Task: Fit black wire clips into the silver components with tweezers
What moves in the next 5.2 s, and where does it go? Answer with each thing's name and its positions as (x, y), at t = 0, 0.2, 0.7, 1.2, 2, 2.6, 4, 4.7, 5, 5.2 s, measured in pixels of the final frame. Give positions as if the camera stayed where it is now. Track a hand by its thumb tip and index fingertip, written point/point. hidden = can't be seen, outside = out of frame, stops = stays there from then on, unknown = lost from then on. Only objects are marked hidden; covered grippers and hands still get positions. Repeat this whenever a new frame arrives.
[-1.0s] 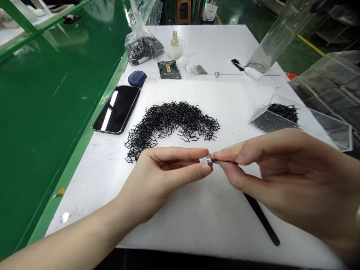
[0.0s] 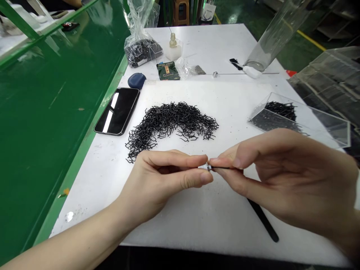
small silver metal component: (206, 167) (205, 165) (204, 165) (203, 163) (206, 175) (209, 184) stops
black wire clip: (222, 167) (219, 164) (218, 164) (218, 162) (230, 144) (227, 146) (238, 141) (214, 170) stops
left hand: (235, 184)/(210, 163) (230, 182)/(208, 160) (228, 181)/(208, 161) (227, 189)/(209, 161) (212, 188)/(219, 198) (206, 189)/(238, 155) (200, 181)/(250, 149) (209, 173)/(224, 175) (209, 170)/(221, 171) (209, 170)/(220, 171)
right hand: (221, 166)/(238, 179) (220, 164)/(233, 173) (221, 162)/(227, 173) (218, 160)/(228, 165) (222, 145)/(236, 137) (218, 149)/(236, 141) (219, 149)/(246, 137) (210, 197)/(219, 170) (208, 195)/(217, 168) (207, 193)/(216, 167)

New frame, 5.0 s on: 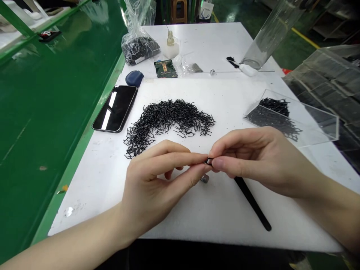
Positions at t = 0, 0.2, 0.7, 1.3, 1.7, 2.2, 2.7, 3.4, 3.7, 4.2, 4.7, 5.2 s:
small silver metal component: (205, 178) (205, 178) (205, 178) (220, 173) (213, 176) (215, 174) (215, 181) (210, 173) hidden hidden hidden hidden
black wire clip: (209, 160) (208, 160) (238, 119) (294, 93) hidden hidden hidden hidden hidden hidden hidden hidden
black tweezers: (247, 194) (247, 194) (247, 194) (247, 194) (247, 194) (290, 187) hidden hidden (213, 93) (197, 114) (190, 115) (187, 121)
left hand: (205, 164)/(216, 163) (205, 163)/(215, 163) (201, 176)/(218, 169) (206, 177)/(216, 177) (204, 176)/(201, 179) (206, 173)/(203, 177) (210, 183)/(210, 180) (209, 181)/(205, 192) (210, 179)/(203, 195) (213, 178)/(208, 195) (211, 187)/(206, 202) (213, 181)/(206, 202)
right hand: (203, 184)/(212, 159) (202, 183)/(211, 159) (235, 121)/(245, 120) (295, 83)/(290, 93) (228, 180)/(226, 167) (238, 178)/(234, 167) (255, 137)/(260, 133) (232, 120)/(216, 114) (205, 140)/(200, 135) (204, 151)/(197, 148) (207, 146)/(195, 146) (207, 149)/(197, 148)

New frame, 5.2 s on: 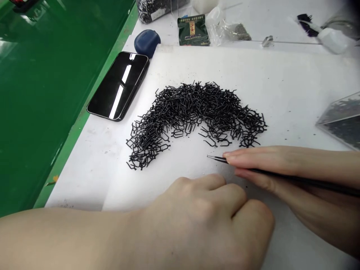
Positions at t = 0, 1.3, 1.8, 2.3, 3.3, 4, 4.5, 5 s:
black tweezers: (292, 178) (297, 179) (293, 176) (289, 177) (292, 177) (277, 193) (278, 191) (280, 188)
left hand: (245, 222)/(230, 251) (240, 220)/(235, 246) (242, 219)/(236, 244) (243, 218)/(237, 247) (258, 256)/(245, 265) (265, 254)/(238, 265) (270, 261)/(239, 265) outside/(248, 265)
right hand: (251, 179)/(228, 167) (246, 167)/(227, 165) (244, 168)/(226, 165) (241, 169)/(224, 166) (245, 172)/(231, 174) (242, 186)/(223, 181) (249, 188)/(228, 181) (243, 183)/(230, 175)

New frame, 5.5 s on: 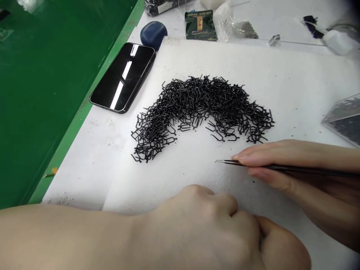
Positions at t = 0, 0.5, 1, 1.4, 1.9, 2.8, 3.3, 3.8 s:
black tweezers: (296, 170) (295, 171) (295, 169) (296, 168) (297, 169) (305, 161) (313, 155) hidden
left hand: (278, 268)/(242, 262) outside/(244, 260) (280, 269)/(241, 263) outside/(243, 262) (266, 257)/(254, 249) (269, 254)/(247, 256) (262, 256)/(237, 262) (241, 190)/(225, 190)
right hand: (253, 166)/(236, 163) (256, 167)/(238, 168) (254, 167)/(239, 167) (254, 164)/(241, 162) (249, 166)/(240, 163) (250, 154)/(240, 152) (256, 154)/(254, 144) unknown

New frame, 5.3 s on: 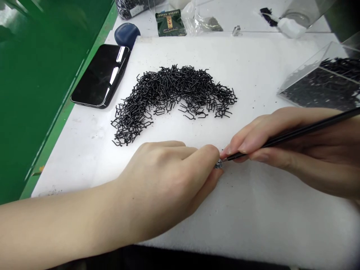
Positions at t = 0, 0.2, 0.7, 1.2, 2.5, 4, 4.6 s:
black tweezers: (295, 133) (294, 131) (293, 130) (293, 130) (290, 129) hidden (331, 85)
left hand: (214, 164)/(206, 166) (210, 163)/(206, 166) (209, 164)/(205, 169) (210, 161)/(206, 167) (207, 162)/(205, 169) (209, 161)/(202, 169) (208, 164)/(222, 161)

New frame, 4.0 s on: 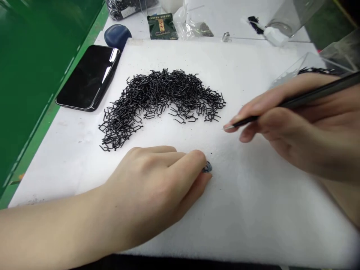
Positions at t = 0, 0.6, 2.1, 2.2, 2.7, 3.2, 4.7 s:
black tweezers: hidden (307, 94) (282, 130) (281, 130) (282, 133) (282, 133) (279, 136)
left hand: (199, 166)/(193, 173) (198, 168)/(213, 165) (208, 164)/(185, 183) (210, 164)/(185, 184) (206, 163)/(187, 182) (205, 161)/(188, 179) (206, 161)/(191, 175)

